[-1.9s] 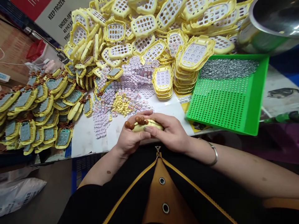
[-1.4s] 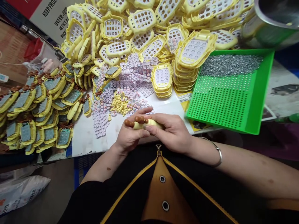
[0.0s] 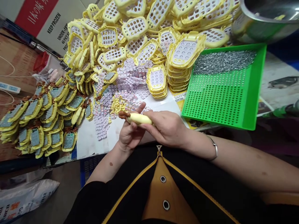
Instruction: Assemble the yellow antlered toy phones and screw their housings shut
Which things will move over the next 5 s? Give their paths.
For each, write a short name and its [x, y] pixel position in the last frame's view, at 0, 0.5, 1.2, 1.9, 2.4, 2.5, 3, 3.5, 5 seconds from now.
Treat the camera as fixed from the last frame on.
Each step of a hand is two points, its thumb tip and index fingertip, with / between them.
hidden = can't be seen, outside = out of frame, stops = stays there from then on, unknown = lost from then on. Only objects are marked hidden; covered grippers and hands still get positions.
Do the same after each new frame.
yellow antlered toy phone: [142, 119] [138, 116] [153, 124] [160, 124] [159, 125] [159, 125] [158, 130] [156, 130] [147, 112]
left hand: [136, 123]/[142, 109] [122, 113]/[136, 103] [153, 128]/[156, 118] [159, 128]/[165, 119] [155, 129]/[159, 123] [155, 129]/[158, 122] [152, 134]/[153, 125] [152, 133]/[155, 126] [152, 112]/[154, 104]
right hand: [142, 127]/[139, 116] [150, 127]/[148, 119] [154, 123]/[157, 124] [157, 124]/[158, 123] [162, 127]/[162, 125] [162, 127]/[162, 125] [166, 132]/[164, 127] [161, 133]/[156, 127] unknown

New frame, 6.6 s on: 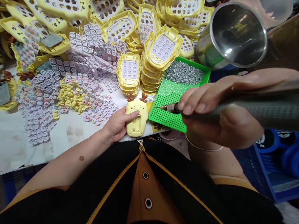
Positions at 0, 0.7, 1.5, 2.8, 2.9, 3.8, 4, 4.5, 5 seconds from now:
yellow antlered toy phone: [136, 118] [135, 121] [143, 124] [140, 121] [140, 121] [135, 130] [136, 131] [140, 134] [141, 132]
electric screwdriver: hidden [221, 116] [279, 83] [223, 131] [224, 132] hidden hidden hidden hidden
left hand: [142, 113]/[142, 107] [143, 116]/[144, 109] [148, 117]/[151, 113] [149, 121]/[150, 112] [149, 122]/[148, 112] [143, 121]/[143, 107] [146, 121]/[142, 122] [148, 118]/[142, 122] [147, 114]/[141, 120]

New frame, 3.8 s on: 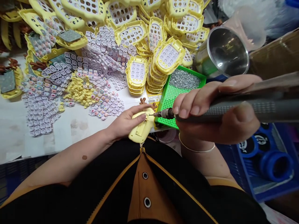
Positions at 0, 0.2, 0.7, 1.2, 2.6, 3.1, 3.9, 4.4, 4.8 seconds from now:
yellow antlered toy phone: [142, 124] [144, 125] [147, 128] [147, 126] [148, 125] [145, 121] [143, 124] [145, 118] [147, 112]
electric screwdriver: [234, 111] [238, 120] [241, 122] [236, 121] [236, 122] [239, 124] [221, 128] [277, 104] [260, 80]
left hand: [151, 115]/[149, 104] [155, 114]/[148, 118] [156, 112]/[148, 118] [154, 110]/[147, 116] [156, 111]/[148, 117] [153, 119]/[148, 100] [149, 126]/[150, 116] [151, 113]/[150, 102] [154, 110]/[151, 101]
right hand: [242, 111]/[232, 100] [245, 117]/[237, 102] [251, 127]/[243, 113] [241, 127]/[234, 114] [236, 125]/[231, 112] [223, 122]/[211, 121] [160, 131]/[161, 117] [257, 104]/[269, 86] [204, 85]/[208, 77]

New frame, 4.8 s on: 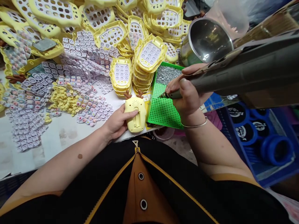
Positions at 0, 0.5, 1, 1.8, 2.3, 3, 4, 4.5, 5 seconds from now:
yellow antlered toy phone: [135, 114] [135, 113] [136, 114] [136, 115] [137, 111] [137, 111] [137, 112] [136, 113] [97, 145]
electric screwdriver: [231, 73] [230, 72] [220, 130] [211, 164] [225, 95] [217, 72] [182, 156] [181, 171] hidden
left hand: [140, 112]/[138, 102] [140, 111]/[138, 101] [140, 110]/[137, 101] [141, 110]/[141, 105] [141, 107]/[139, 103] [142, 110]/[139, 102] [141, 111]/[139, 105] [140, 113]/[137, 106] [89, 159]/[100, 128]
right hand: [181, 83]/[185, 74] [178, 82]/[180, 75] [200, 139]/[196, 113] [158, 157]/[164, 148] [189, 103]/[188, 82] [179, 80]/[179, 74] [140, 154]/[150, 149] unknown

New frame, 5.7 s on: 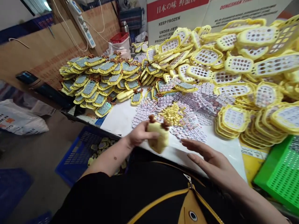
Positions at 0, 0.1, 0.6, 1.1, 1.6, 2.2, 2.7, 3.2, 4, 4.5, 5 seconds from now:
yellow antlered toy phone: [158, 136] [127, 138] hidden hidden hidden hidden hidden hidden hidden hidden hidden
antlered housing half with circuit board: [136, 98] [136, 98] [136, 98] [138, 94] [144, 109] [185, 127] [192, 128] [198, 127] [200, 139] [189, 126] [205, 131]
yellow keypad housing half: [235, 118] [235, 118] [235, 118] [235, 118] [235, 118] [235, 118] [235, 116] [215, 129] [209, 147] [222, 139] [203, 134]
left hand: [158, 138]/[158, 127] [132, 136]/[131, 127] [124, 113]/[120, 109] [139, 93]/[137, 93] [142, 110]/[141, 107] [191, 136]/[183, 114] [199, 131]/[201, 123] [203, 118]/[205, 120] [212, 131]/[208, 134] [193, 108]/[204, 115] [220, 128]/[217, 114]
right hand: [186, 153]/[181, 143] [187, 152]/[182, 148] [180, 161]/[175, 159] [185, 152]/[178, 151] [181, 147]/[175, 146] [199, 124]/[194, 122] [243, 132]/[235, 135] [221, 149]/[205, 147] [235, 147]/[199, 132] [249, 146]/[213, 129] [212, 142]/[202, 124]

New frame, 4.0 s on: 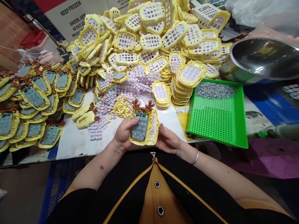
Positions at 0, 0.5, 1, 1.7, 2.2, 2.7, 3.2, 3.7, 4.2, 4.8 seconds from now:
antlered housing half with circuit board: [140, 127] [127, 120] [142, 118] [145, 121] [148, 125] [149, 129] [151, 127] [147, 129] [147, 129] [152, 128]
yellow keypad housing half: [151, 128] [156, 117] [144, 119] [146, 123] [145, 127] [145, 133] [148, 124] [145, 127] [147, 127] [152, 126]
left hand: [141, 118]/[142, 120] [117, 106]/[134, 106] [144, 113]/[140, 101] [148, 118]/[140, 101] [146, 122]/[146, 115] [148, 128]/[148, 117] [148, 130]/[147, 121] [153, 136]/[151, 123] [152, 133]/[155, 124] [150, 134]/[152, 124]
right hand: [157, 124]/[141, 119] [162, 119]/[148, 112] [142, 128]/[139, 112] [146, 134]/[139, 120] [147, 135]/[139, 130] [147, 134]/[148, 136] [154, 134]/[150, 126] [154, 131]/[153, 118] [151, 127]/[154, 127] [155, 128]/[159, 126]

